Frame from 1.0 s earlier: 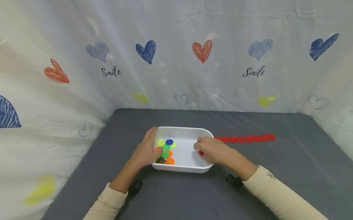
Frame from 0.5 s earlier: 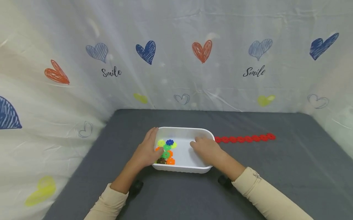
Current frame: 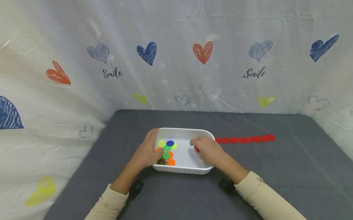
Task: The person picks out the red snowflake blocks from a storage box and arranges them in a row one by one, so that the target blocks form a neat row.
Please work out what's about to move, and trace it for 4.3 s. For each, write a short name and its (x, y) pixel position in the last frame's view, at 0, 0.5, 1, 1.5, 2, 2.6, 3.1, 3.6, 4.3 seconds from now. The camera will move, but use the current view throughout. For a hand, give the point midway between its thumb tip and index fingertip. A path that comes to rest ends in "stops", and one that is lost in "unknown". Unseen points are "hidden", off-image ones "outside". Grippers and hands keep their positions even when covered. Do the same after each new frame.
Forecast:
red snowflake block: (196, 149) (193, 147) (192, 146) (192, 146) (197, 143) (204, 138) (219, 135) (242, 133) (267, 133)
right hand: (194, 148) (193, 146) (194, 145) (194, 145) (199, 142) (207, 137) (222, 133) (243, 131) (270, 131)

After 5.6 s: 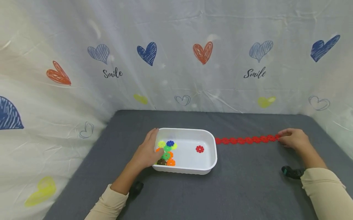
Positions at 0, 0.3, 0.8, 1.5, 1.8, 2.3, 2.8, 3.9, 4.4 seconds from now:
red snowflake block: (200, 149) (200, 149) (200, 149) (200, 153) (200, 155) (195, 156) (194, 152) (211, 138) (227, 134)
right hand: (277, 138) (248, 134) (198, 153) (199, 154) (200, 155) (195, 155) (193, 152) (212, 137) (230, 134)

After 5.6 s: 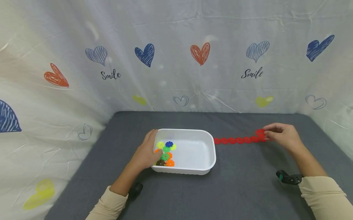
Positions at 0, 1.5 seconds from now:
red snowflake block: (260, 133) (287, 136)
right hand: (263, 131) (287, 136)

